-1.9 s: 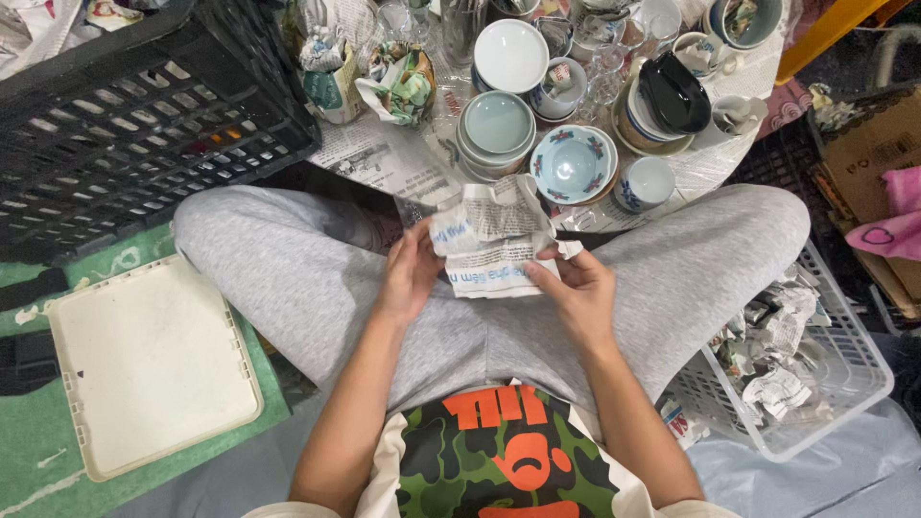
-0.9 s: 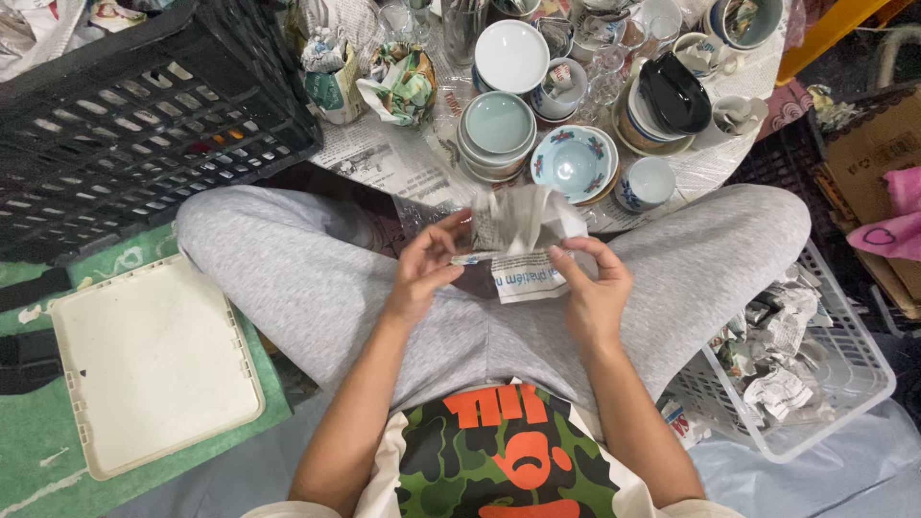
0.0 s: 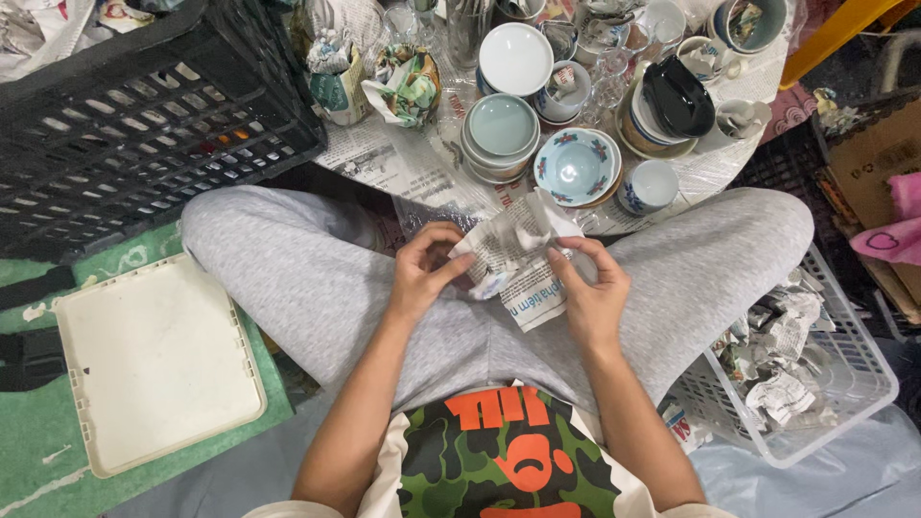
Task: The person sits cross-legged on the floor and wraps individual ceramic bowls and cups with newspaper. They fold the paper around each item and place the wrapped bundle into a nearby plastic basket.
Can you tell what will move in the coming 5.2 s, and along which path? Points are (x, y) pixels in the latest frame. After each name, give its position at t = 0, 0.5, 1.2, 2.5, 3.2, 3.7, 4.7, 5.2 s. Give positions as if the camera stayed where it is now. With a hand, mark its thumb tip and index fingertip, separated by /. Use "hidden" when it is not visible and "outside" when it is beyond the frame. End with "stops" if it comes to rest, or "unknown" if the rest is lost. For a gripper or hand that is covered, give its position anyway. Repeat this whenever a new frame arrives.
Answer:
newspaper sheet with blue headline: (515, 256) (488, 229) (486, 212) (448, 218) (439, 226) (439, 224) (437, 234) (463, 261)
small pale green dish: (502, 125) (502, 125) (502, 125) (502, 125) (507, 116) (507, 117) (439, 231) (453, 247)
left hand: (469, 260)/(463, 243) (409, 220)/(413, 200) (428, 220)/(407, 193) (451, 248)/(426, 201) (451, 249)/(426, 196) (446, 249)/(423, 196) (412, 233)/(436, 232) (437, 249)/(443, 231)
right hand: (553, 256)/(560, 245) (553, 256)/(559, 244) (554, 257)/(553, 248) (513, 251)/(518, 226) (511, 156)/(508, 140) (511, 155)/(510, 141) (470, 266)/(460, 254) (508, 244)/(527, 192)

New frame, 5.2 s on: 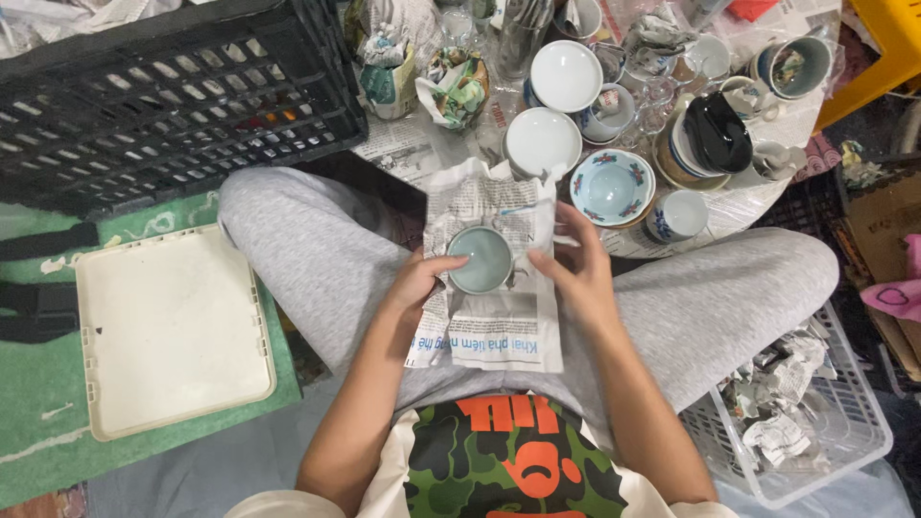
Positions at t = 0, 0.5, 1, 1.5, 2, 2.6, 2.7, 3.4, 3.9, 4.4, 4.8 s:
newspaper sheet with blue headline: (486, 273) (486, 298) (488, 301) (491, 290) (485, 282) (479, 284) (479, 284) (495, 274) (488, 285) (481, 286) (481, 288)
small pale green dish: (478, 259) (474, 280) hidden hidden hidden hidden hidden hidden hidden hidden hidden
left hand: (461, 259)/(467, 243) (466, 264)/(479, 239) (485, 268)/(487, 267) (485, 262)/(486, 230) (483, 256)/(482, 227) (485, 260)/(490, 232) (487, 261)/(492, 233) (461, 239)/(482, 235) (493, 261)/(507, 232) (489, 254)/(500, 240) (492, 254)/(502, 241)
right hand: (535, 260)/(556, 212) (526, 283)/(499, 254) (495, 284)/(497, 262) (506, 276)/(523, 233) (510, 265)/(509, 259) (504, 281)/(500, 254) (499, 277)/(494, 254) (522, 257)/(520, 247) (508, 273)/(502, 267) (500, 271)/(510, 252) (504, 270)/(513, 249)

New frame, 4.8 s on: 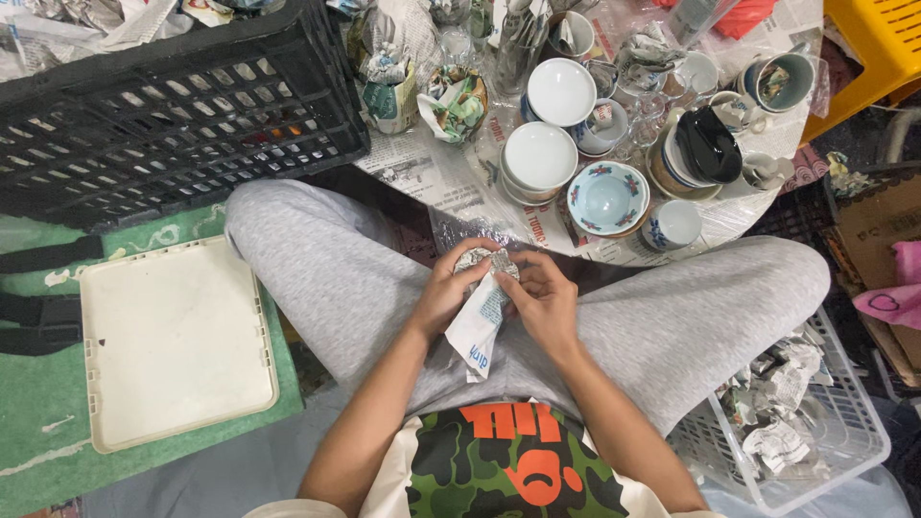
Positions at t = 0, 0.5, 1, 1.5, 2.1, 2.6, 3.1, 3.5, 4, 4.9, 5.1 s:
newspaper sheet with blue headline: (479, 295) (479, 297) (478, 297) (462, 287) (470, 289) (481, 272) (498, 271) (505, 278) (488, 269) stops
left hand: (490, 262)/(499, 249) (479, 252)/(496, 253) (486, 264)/(492, 252) (476, 265)/(474, 237) (480, 262)/(473, 240) (480, 264)/(485, 242) (500, 295)/(502, 239) (497, 269)/(509, 248) (482, 257)/(494, 236) (491, 270)/(495, 239) (493, 277)/(493, 238)
right hand: (501, 277)/(510, 257) (502, 278)/(500, 269) (505, 278)/(513, 259) (513, 305)/(498, 274) (479, 316)/(472, 292) (483, 286)/(487, 264) (495, 277)/(503, 261) (509, 264)/(528, 240) (492, 315)/(493, 286) (499, 277)/(503, 237) (502, 281)/(493, 242)

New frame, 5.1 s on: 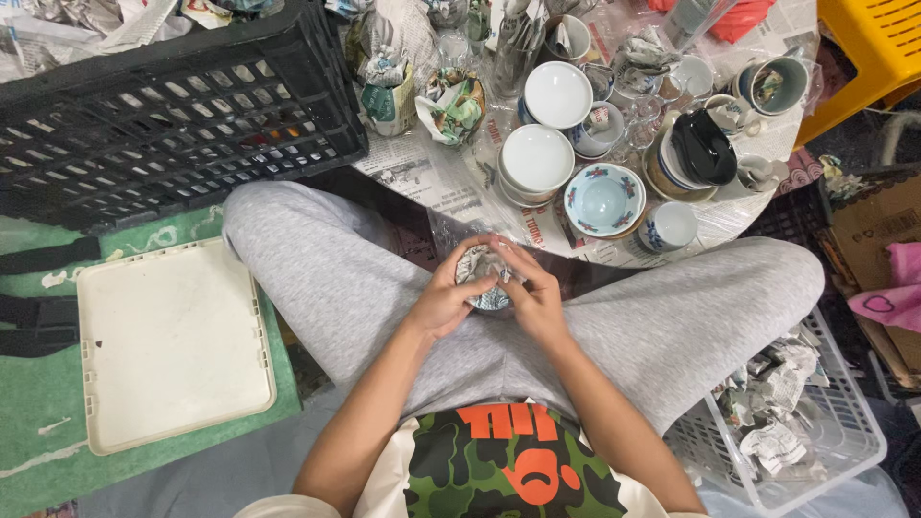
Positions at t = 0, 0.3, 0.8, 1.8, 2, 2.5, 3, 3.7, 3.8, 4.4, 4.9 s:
newspaper sheet with blue headline: (485, 275) (483, 275) (475, 273) (452, 268) (454, 267) (443, 273) (433, 289) (457, 264) (455, 257) (420, 74) outside
left hand: (493, 279)/(493, 240) (483, 281)/(493, 239) (482, 262)/(487, 240) (460, 259)/(470, 238) (460, 258)/(473, 238) (430, 225)/(447, 250) (440, 240)/(424, 275) (435, 214)/(457, 235) (436, 220)/(452, 226) (387, 33)/(413, 54) outside
right hand: (502, 283)/(494, 244) (506, 285)/(484, 261) (484, 273)/(489, 227) (472, 309)/(456, 280) (475, 310)/(458, 278) (462, 301)/(459, 276) (451, 320)/(445, 293) (477, 273)/(476, 264) (476, 264)/(473, 256) (439, 98)/(441, 84) outside

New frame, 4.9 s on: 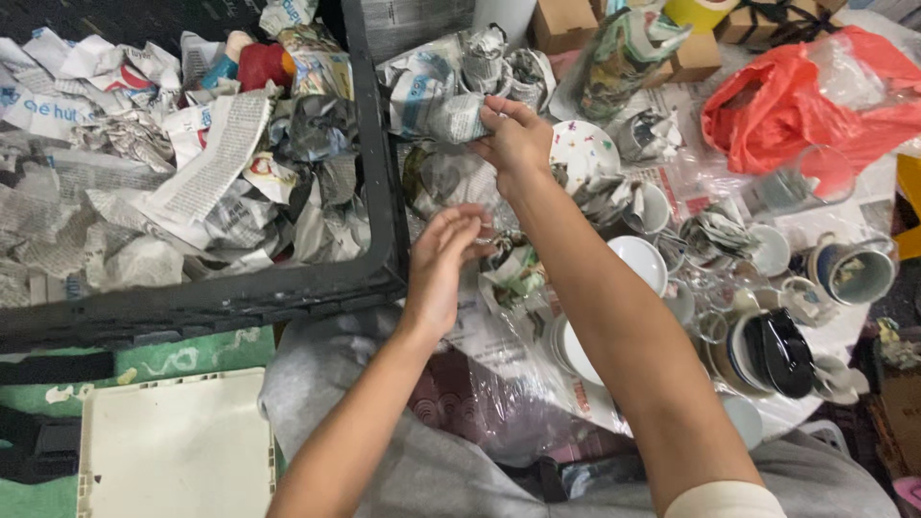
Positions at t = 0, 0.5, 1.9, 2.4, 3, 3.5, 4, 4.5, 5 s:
newspaper sheet with blue headline: (458, 118) (453, 124) (619, 234) hidden hidden hidden hidden hidden hidden
left hand: (474, 221)/(481, 212) (490, 232)/(497, 225) (686, 489)/(698, 483) outside outside outside outside outside (668, 507)/(668, 476)
right hand: (485, 108)/(484, 98) (469, 118)/(471, 112) outside/(762, 502) outside outside outside outside outside outside

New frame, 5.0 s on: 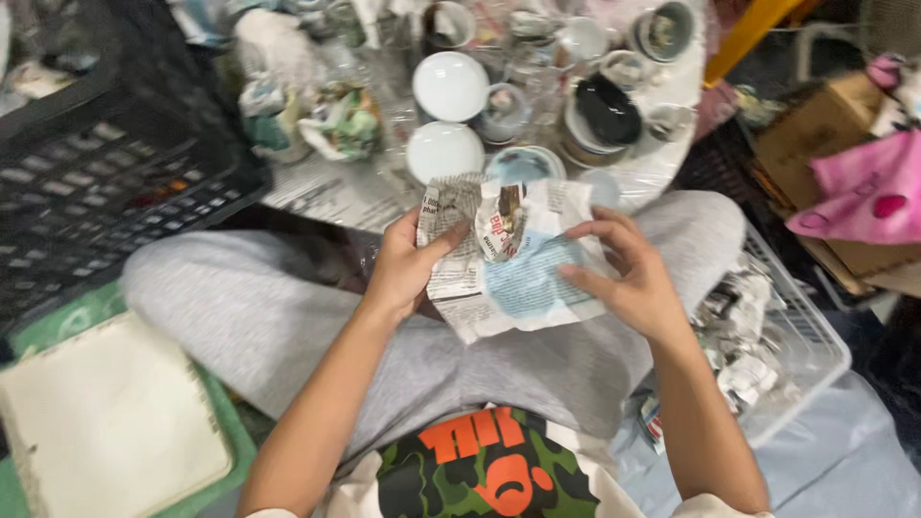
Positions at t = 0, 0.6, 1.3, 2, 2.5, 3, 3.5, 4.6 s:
newspaper sheet with light blue panel: (511, 256) (470, 298) (434, 300) (442, 300) (438, 301) (441, 300) (441, 300) (427, 302)
small white dish: (445, 152) (445, 152) (445, 152) (445, 152) (440, 160) (442, 162) (447, 158) (432, 296)
left hand: (462, 230)/(464, 208) (429, 300)/(431, 283) (390, 260)/(397, 255) (393, 266)/(394, 258) (386, 266)/(386, 253) (388, 267)/(388, 255) (388, 269)/(392, 261) (356, 244)/(382, 244)
right hand: (567, 276)/(574, 236) (504, 237)/(515, 202) (464, 215)/(463, 174) (445, 201)/(443, 188) (439, 202)/(450, 187) (458, 194)/(454, 178) (452, 193)/(455, 176) (465, 319)/(457, 310)

